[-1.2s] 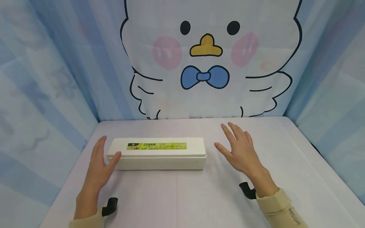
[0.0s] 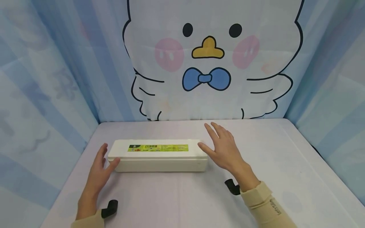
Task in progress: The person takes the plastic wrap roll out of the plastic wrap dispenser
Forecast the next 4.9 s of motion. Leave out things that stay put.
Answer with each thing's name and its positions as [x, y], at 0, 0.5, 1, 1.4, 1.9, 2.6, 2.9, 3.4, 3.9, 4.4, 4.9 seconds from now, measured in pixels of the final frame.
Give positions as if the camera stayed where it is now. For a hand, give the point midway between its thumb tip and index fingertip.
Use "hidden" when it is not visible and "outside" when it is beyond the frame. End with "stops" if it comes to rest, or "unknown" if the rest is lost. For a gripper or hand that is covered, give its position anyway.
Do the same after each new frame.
white dispenser lid with green label: [159, 148] [159, 148] [159, 148] [159, 148] [159, 148] [159, 148] [159, 148] [159, 149] [160, 145] [167, 137] [178, 135]
right hand: [203, 134] [197, 134] [191, 136] [186, 141] [180, 147] [182, 151] [181, 150] [181, 150] [183, 147] [191, 141] [200, 141]

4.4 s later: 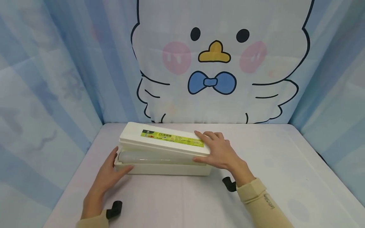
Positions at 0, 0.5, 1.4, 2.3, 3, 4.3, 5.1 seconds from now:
white dispenser lid with green label: [172, 139] [182, 138] [199, 135] [215, 136] [222, 137] [235, 142] [241, 144]
right hand: [195, 144] [205, 144] [221, 145] [235, 147] [240, 148] [253, 153] [257, 156]

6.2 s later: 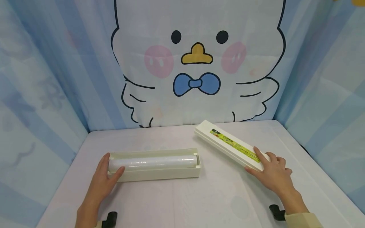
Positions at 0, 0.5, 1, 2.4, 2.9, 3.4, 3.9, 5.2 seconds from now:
white dispenser lid with green label: [234, 146] [237, 148] [240, 149] [240, 155] stops
right hand: [250, 156] [252, 158] [254, 160] [252, 167] [252, 169] [252, 168] [252, 160] [230, 148]

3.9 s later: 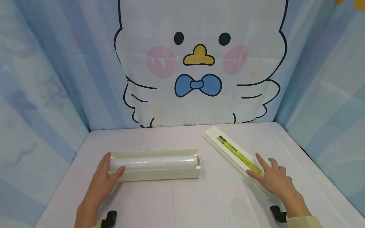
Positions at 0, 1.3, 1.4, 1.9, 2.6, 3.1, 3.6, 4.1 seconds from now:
right hand: [252, 161] [230, 149] [228, 148] [218, 146] [204, 144] [195, 145] [188, 147] [180, 149]

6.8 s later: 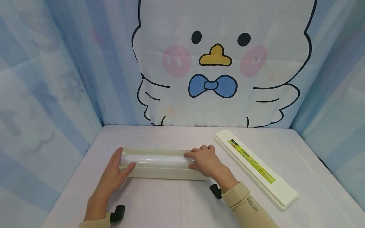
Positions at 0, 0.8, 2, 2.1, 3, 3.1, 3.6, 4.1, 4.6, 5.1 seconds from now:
plastic wrap roll: [164, 161] [165, 159] [164, 159] [165, 159] [164, 159] [164, 159] [164, 160] [165, 159] [166, 159] [172, 153]
right hand: [188, 162] [187, 156] [181, 156] [181, 157] [182, 160] [182, 161] [181, 161] [183, 161] [187, 160] [193, 157]

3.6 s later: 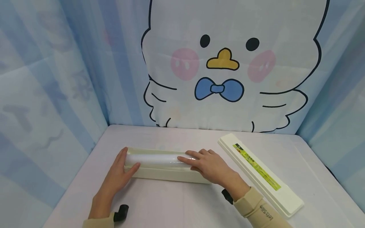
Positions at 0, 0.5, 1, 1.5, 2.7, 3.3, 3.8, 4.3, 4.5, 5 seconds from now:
plastic wrap roll: [169, 161] [169, 160] [171, 160] [177, 155] [197, 142] [208, 143] [216, 146] [225, 150] [228, 152] [231, 156]
right hand: [186, 163] [187, 163] [192, 163] [198, 160] [215, 152] [226, 154] [233, 156] [242, 162] [245, 163] [249, 167]

